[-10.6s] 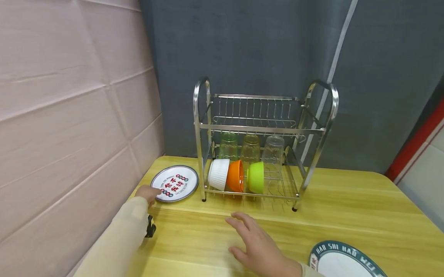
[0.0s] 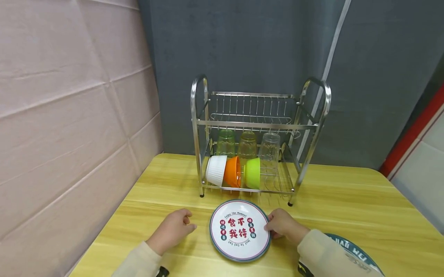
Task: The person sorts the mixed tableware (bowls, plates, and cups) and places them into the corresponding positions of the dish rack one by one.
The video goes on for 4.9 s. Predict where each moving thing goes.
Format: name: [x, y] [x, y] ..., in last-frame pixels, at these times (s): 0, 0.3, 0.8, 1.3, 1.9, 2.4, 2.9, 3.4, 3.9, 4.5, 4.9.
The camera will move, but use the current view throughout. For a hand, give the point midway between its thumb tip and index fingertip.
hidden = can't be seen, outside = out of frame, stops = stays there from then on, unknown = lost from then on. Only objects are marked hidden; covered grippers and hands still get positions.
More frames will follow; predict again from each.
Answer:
left hand: [193, 223] [195, 224] [200, 221] [205, 222] [211, 228] [214, 230] stops
right hand: [267, 232] [268, 231] [268, 220] [268, 221] [269, 226] [272, 229] [272, 230] [272, 232] [275, 230] [276, 228] [280, 224]

